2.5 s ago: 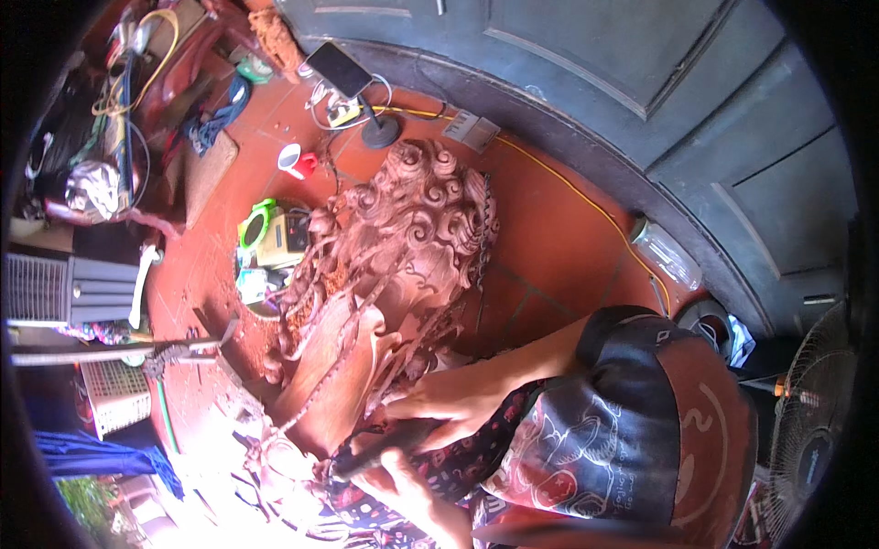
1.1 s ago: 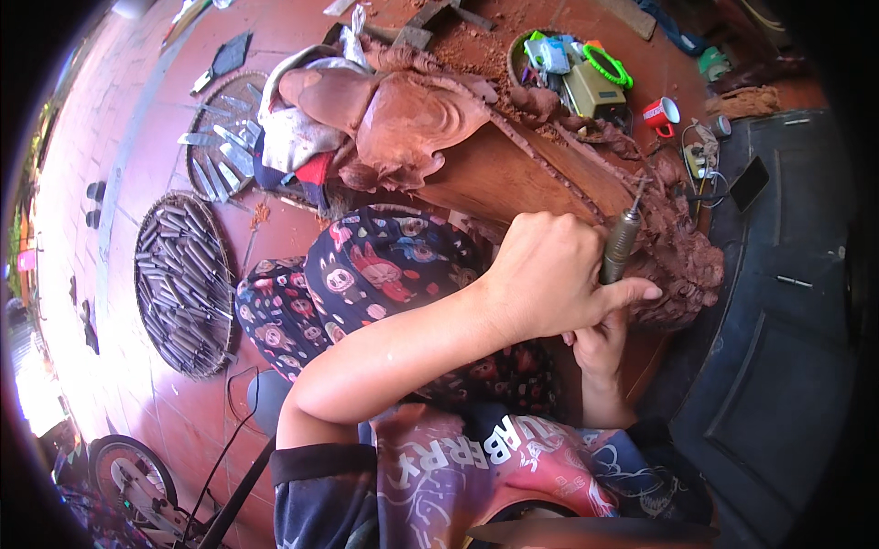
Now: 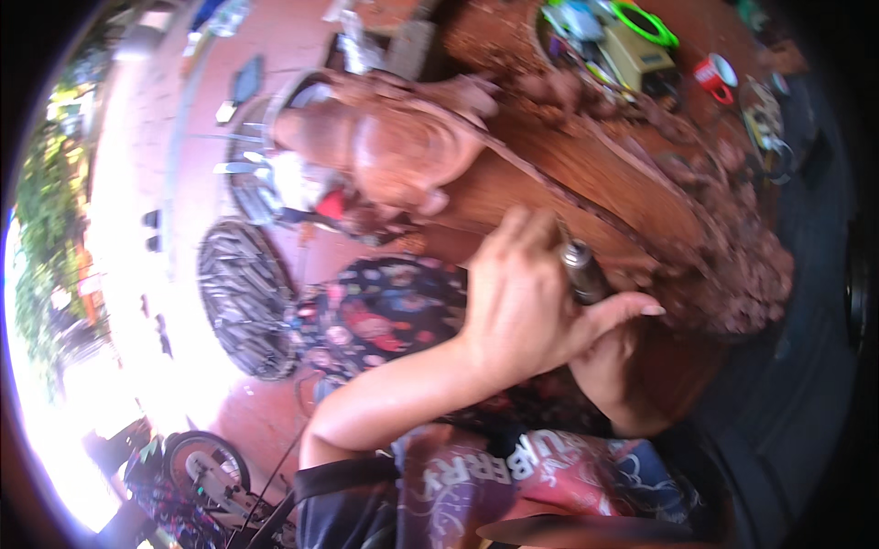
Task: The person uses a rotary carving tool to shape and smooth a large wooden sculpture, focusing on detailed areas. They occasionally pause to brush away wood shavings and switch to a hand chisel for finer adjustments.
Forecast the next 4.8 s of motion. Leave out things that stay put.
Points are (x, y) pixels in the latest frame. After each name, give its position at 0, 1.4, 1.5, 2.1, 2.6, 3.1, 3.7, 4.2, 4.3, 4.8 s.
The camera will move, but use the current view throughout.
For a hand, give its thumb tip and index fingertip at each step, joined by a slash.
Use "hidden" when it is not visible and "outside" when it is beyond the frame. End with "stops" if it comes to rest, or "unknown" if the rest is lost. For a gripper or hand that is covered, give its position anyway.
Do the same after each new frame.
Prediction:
dark green rotary carving tool with coiled cord: (585, 277) (554, 277) (556, 268) (514, 234) (496, 229) (549, 271) (580, 379) (657, 448) (690, 443) (458, 431)
small clear plastic bit case: (756, 276) (756, 276) (756, 276) (744, 263) (713, 318) (685, 375) stops
thin metal carving bit: (566, 233) hidden hidden hidden hidden hidden (558, 378) (616, 447) (634, 447) (704, 425)
left hand: (643, 309)/(596, 255) (529, 204)/(547, 238) (525, 197)/(548, 229) (477, 129)/(499, 187) (436, 126)/(479, 171) (531, 202)/(561, 228) (615, 393)/(607, 376) (686, 461)/(688, 443) (706, 458)/(711, 434) (340, 411)/(413, 420)
right hand: (563, 321)/(578, 286) (802, 289)/(798, 281) (793, 308)/(790, 302) (718, 291)/(727, 279) (680, 328)/(682, 317) (626, 365)/(631, 361) (739, 366)/(717, 356) (805, 292)/(803, 275) (833, 242)/(833, 219) (699, 274)/(698, 251)

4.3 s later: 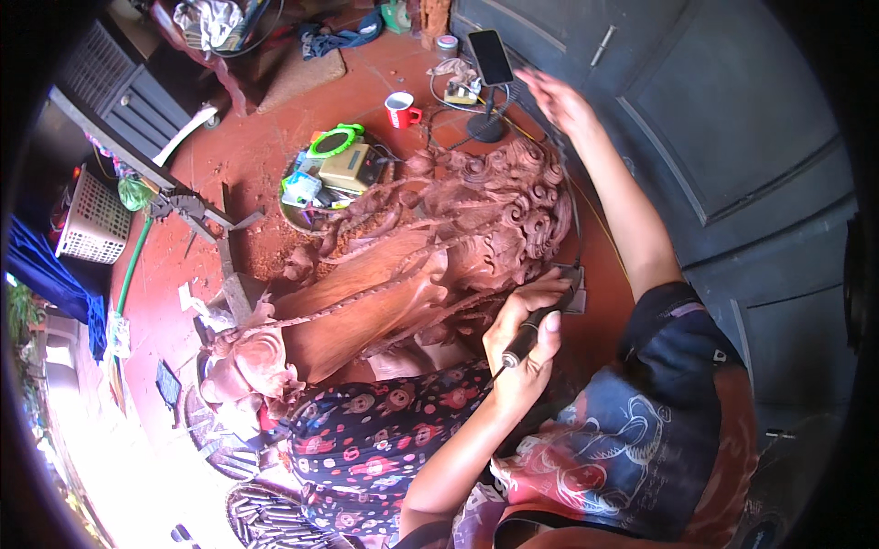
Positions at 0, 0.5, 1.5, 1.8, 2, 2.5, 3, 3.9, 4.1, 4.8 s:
dark green rotary carving tool with coiled cord: (536, 327) (332, 448) (411, 393) (398, 395) (392, 397) (394, 397) (394, 398) (395, 388) (402, 382) (412, 375)
thin metal carving bit: (494, 376) (504, 314) (517, 173) (563, 264) (571, 284) (567, 298) hidden hidden hidden hidden
sanding bit with cylindrical tip: hidden hidden hidden hidden hidden hidden hidden (476, 329) (392, 342) (349, 359)
left hand: (559, 316)/(552, 301) (266, 458)/(308, 455) (376, 360)/(406, 379) (348, 370)/(373, 390) (346, 370)/(366, 392) (345, 369)/(365, 392) (346, 371)/(366, 393) (372, 361)/(405, 381) (390, 355)/(414, 369) (409, 349)/(426, 352)
right hand: (537, 80)/(526, 69) (409, 269)/(400, 259) (523, 163)/(508, 166) (585, 238)/(584, 238) (575, 278)/(575, 279) (575, 290)/(574, 290) (563, 300)/(560, 296) (477, 324)/(456, 309) (396, 347)/(373, 329) (353, 363)/(331, 355)

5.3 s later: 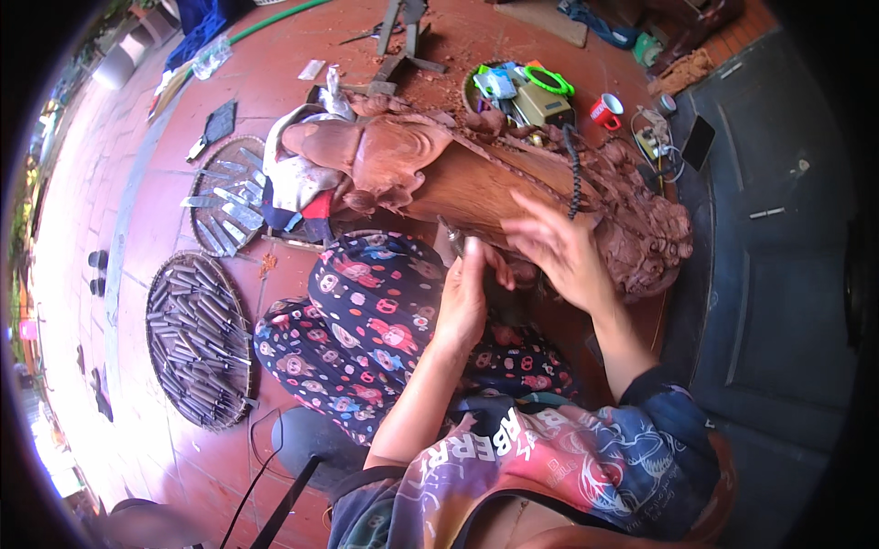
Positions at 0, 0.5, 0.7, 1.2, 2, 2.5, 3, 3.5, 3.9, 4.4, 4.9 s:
dark green rotary carving tool with coiled cord: (483, 279) (485, 294) (471, 244) (425, 231) (367, 254) (415, 237) (500, 238) (481, 238) (481, 204) (467, 194) (455, 89)
sanding bit with cylindrical tip: (444, 225) (382, 233) (389, 187) (319, 181) (291, 200) (275, 211) (414, 207) (409, 204) (409, 197) (396, 195) (376, 103)
left hand: (471, 241)/(500, 256) (455, 308)/(492, 251) (454, 244)/(466, 217) (317, 242)/(358, 207) (270, 241)/(307, 189) (294, 245)/(325, 212) (428, 230)/(469, 216) (427, 218)/(464, 217) (430, 209)/(461, 207) (426, 202)/(462, 201) (384, 85)/(462, 91)
right hand: (513, 253)/(510, 204) (524, 288)/(508, 340) (490, 273)/(480, 293) (491, 225)/(478, 208) (556, 129)/(555, 134) (559, 121)/(562, 127) (584, 360)/(553, 342) (451, 257)/(459, 209) (450, 217)/(445, 186) (430, 228)/(443, 185) (450, 145)/(456, 60)

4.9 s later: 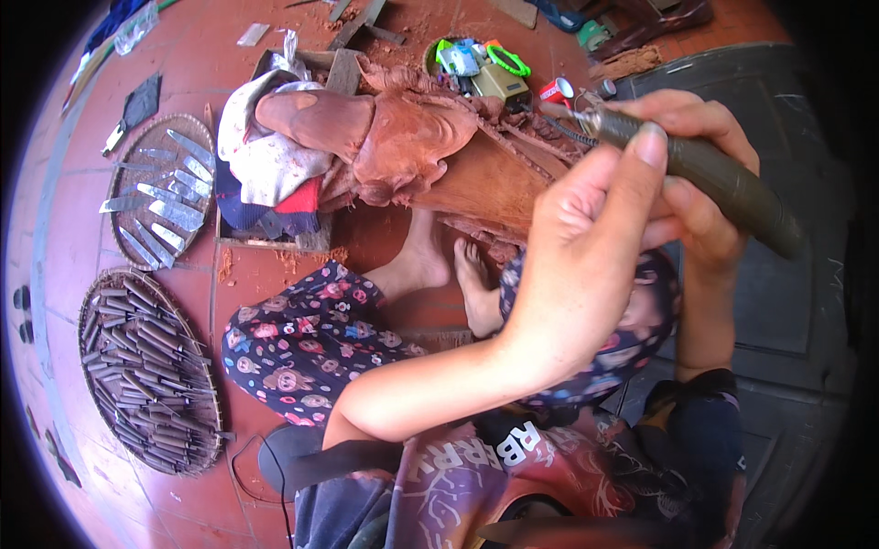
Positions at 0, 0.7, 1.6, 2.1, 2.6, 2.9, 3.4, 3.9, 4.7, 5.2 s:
dark green rotary carving tool with coiled cord: (694, 172) (537, 226) (543, 209) (528, 185) (518, 174) (519, 180) (524, 163) (491, 128) (480, 116) (486, 114)
sanding bit with cylindrical tip: (558, 111) (443, 172) (442, 194) (433, 189) (428, 188) (426, 199) (432, 198) (412, 189) (410, 189) (421, 189)
left hand: (641, 131)/(685, 167) (476, 196)/(517, 194) (481, 203)/(515, 207) (478, 196)/(501, 185) (461, 194)/(494, 182) (464, 196)/(502, 200) (469, 203)/(510, 203) (442, 176)/(479, 170) (435, 179)/(469, 147) (448, 184)/(475, 149)
right hand: (673, 204)/(659, 120) (501, 239)/(495, 183) (490, 228)/(500, 192) (467, 214)/(478, 177) (465, 204)/(466, 174) (463, 208)/(466, 178) (466, 190)/(472, 169) (443, 179)/(448, 161) (440, 179)/(437, 153) (447, 174)/(442, 150)

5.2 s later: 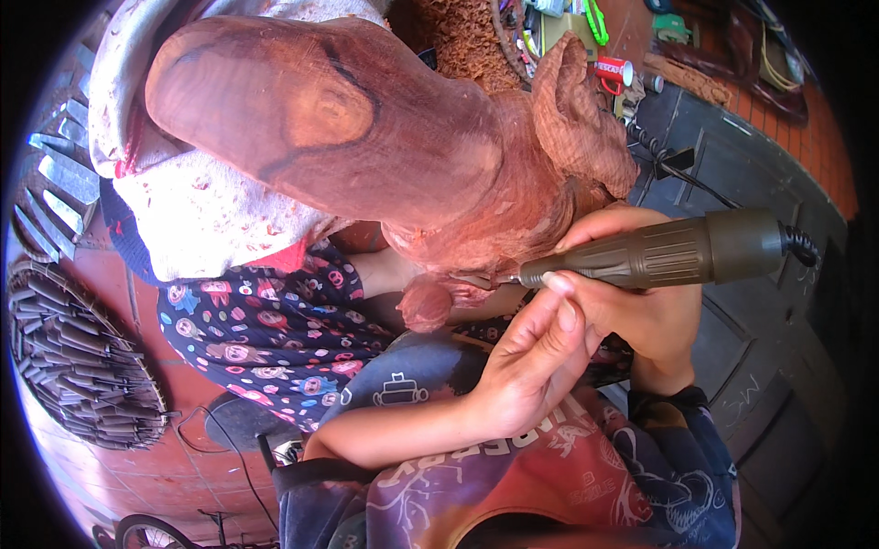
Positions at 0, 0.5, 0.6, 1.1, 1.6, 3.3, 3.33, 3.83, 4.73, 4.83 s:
dark green rotary carving tool with coiled cord: (652, 254) (634, 249) (639, 246) (636, 246) (636, 242) (636, 303) (636, 304) (595, 358) (584, 351) (586, 350)
sanding bit with cylindrical tip: (500, 279) (478, 277) (480, 274) (482, 277) (484, 287) (492, 290) (493, 290) (506, 292) stops
left hand: (551, 317)/(595, 253) (526, 307)/(585, 252) unknown
right hand: (551, 288)/(565, 250) (531, 281)/(544, 251) (535, 279)/(548, 250) (532, 281)/(543, 253) (534, 286)/(544, 254) (562, 317)/(568, 278) (562, 316)/(569, 277) (551, 360)/(568, 314) (552, 351)/(550, 314) (550, 348)/(552, 310)

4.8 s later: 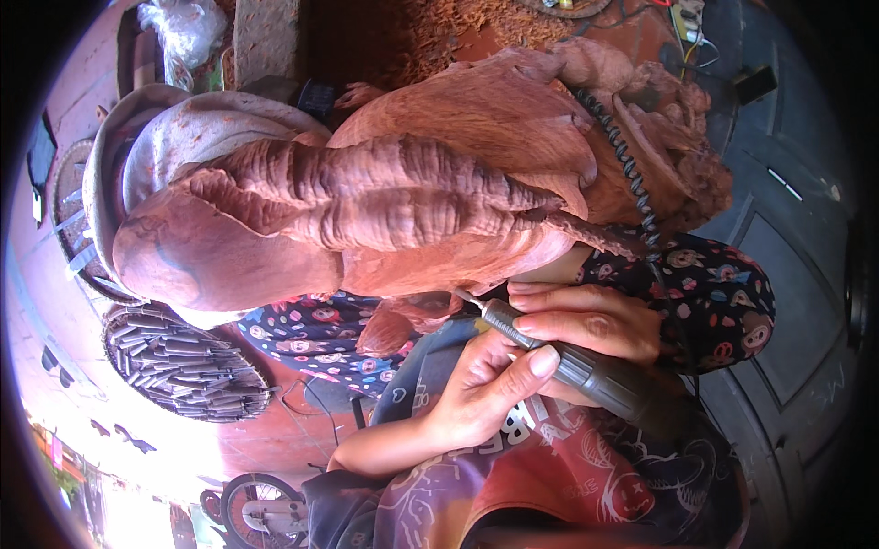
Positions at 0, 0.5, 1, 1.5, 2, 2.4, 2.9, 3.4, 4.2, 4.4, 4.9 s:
dark green rotary carving tool with coiled cord: (574, 366) (578, 367) (576, 368) (563, 378) (563, 369) (593, 351) (562, 376) (525, 377) (524, 363) stops
sanding bit with cylindrical tip: (467, 296) (473, 296) (473, 296) (454, 308) (457, 304) (459, 296) (461, 297) (422, 302) (431, 285) (426, 279) (423, 287)
left hand: (529, 365)/(568, 333) (530, 363)/(568, 333) (523, 366)/(562, 327) (510, 378)/(549, 345) (513, 372)/(550, 333) (517, 353)/(557, 318) (512, 360)/(547, 331) (454, 364)/(487, 309) (450, 339)/(484, 290) (448, 337)/(485, 286) (439, 359)/(484, 299)
right hand: (525, 360)/(522, 318) (534, 366)/(526, 319) (531, 349)/(519, 317) (522, 358)/(509, 333) (515, 367)/(512, 324) (521, 356)/(521, 307) (515, 368)/(510, 331) (488, 379)/(482, 344) (492, 358)/(490, 320) (487, 357)/(489, 319) (486, 355)/(480, 324)

